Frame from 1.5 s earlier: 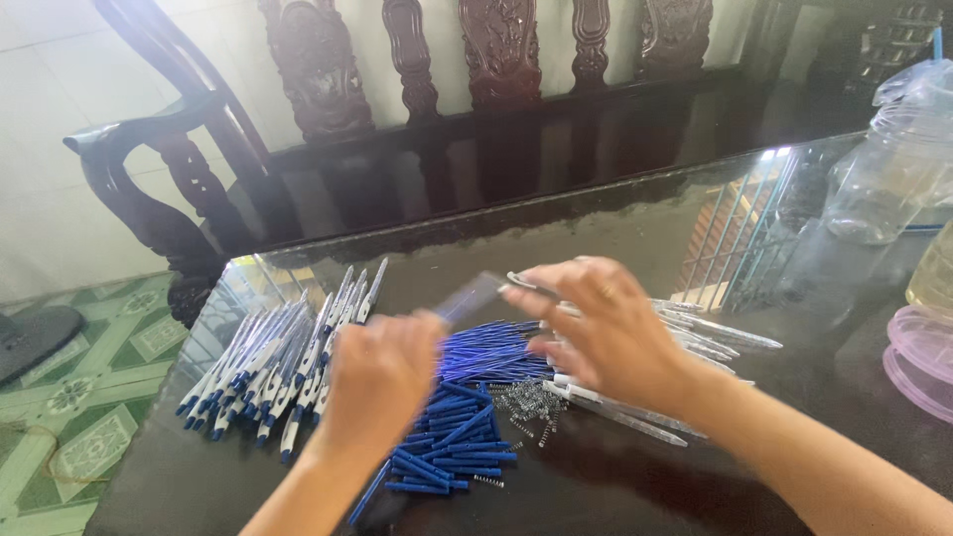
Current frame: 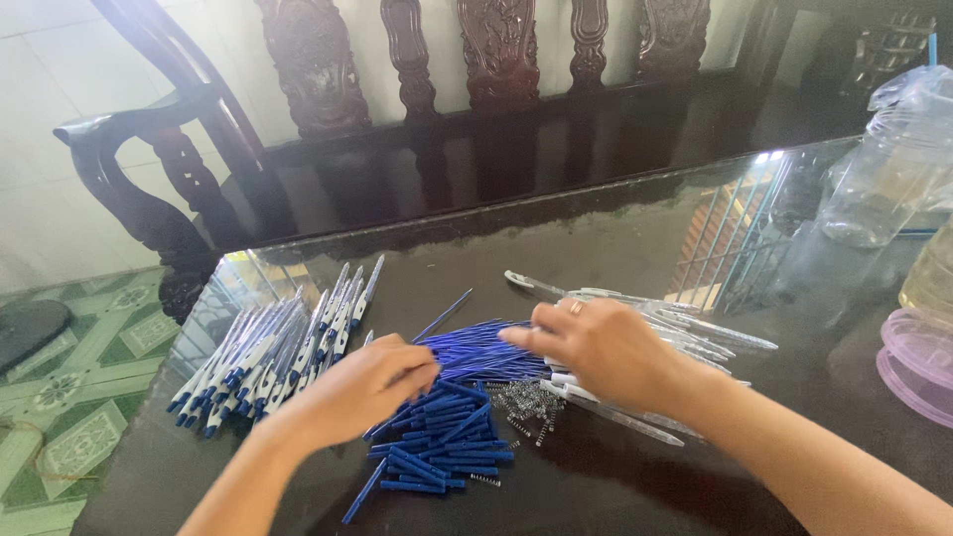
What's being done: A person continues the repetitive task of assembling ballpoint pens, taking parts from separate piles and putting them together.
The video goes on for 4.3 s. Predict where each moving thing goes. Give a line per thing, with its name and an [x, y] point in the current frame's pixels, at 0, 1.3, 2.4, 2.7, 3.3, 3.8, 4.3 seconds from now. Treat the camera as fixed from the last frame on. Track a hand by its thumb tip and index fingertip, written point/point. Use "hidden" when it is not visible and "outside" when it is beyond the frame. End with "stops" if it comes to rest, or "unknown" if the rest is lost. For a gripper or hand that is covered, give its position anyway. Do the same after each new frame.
blue and white ballpoint pen: [362, 351] [360, 356] [369, 291] stops
left hand: [436, 373]/[421, 398] [374, 402]/[348, 392] [489, 379]/[489, 363] [475, 357]/[464, 373] [475, 391]/[442, 410] [478, 388]/[461, 354] [432, 342]/[422, 336]
right hand: [575, 344]/[506, 335] [600, 326]/[551, 311] [525, 388]/[483, 346] [521, 372]/[507, 356] [557, 367]/[488, 373] [559, 369]/[512, 360] [566, 340]/[544, 339]

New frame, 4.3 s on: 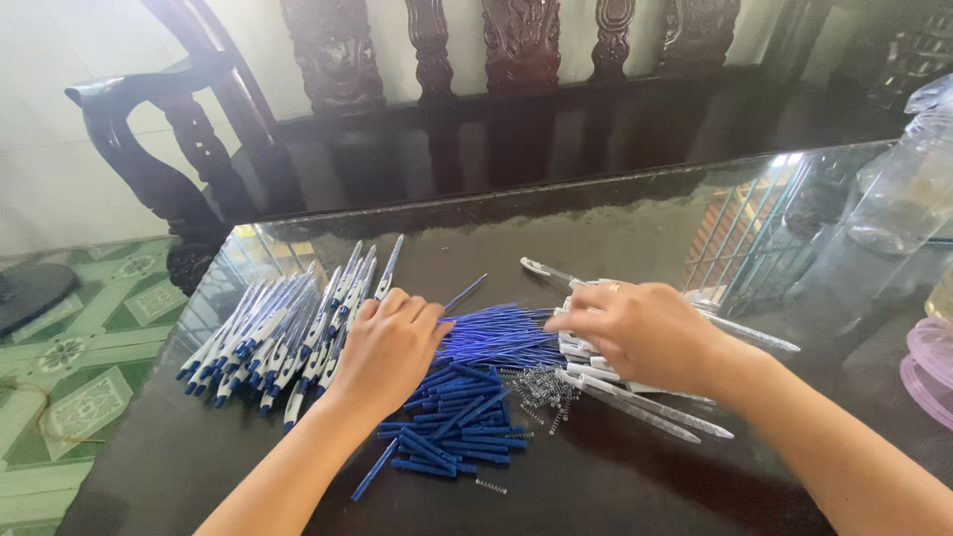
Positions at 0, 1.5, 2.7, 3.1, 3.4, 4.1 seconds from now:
left hand: [446, 327]/[436, 320] [437, 297]/[429, 300] [458, 395]/[450, 380] [480, 359]/[477, 394] [533, 390]/[478, 388] [427, 333]/[426, 330]
right hand: [584, 333]/[561, 331] [552, 318]/[539, 260] [578, 322]/[566, 326] [530, 382]/[530, 398] [528, 382]/[536, 409] [577, 368]/[576, 367]

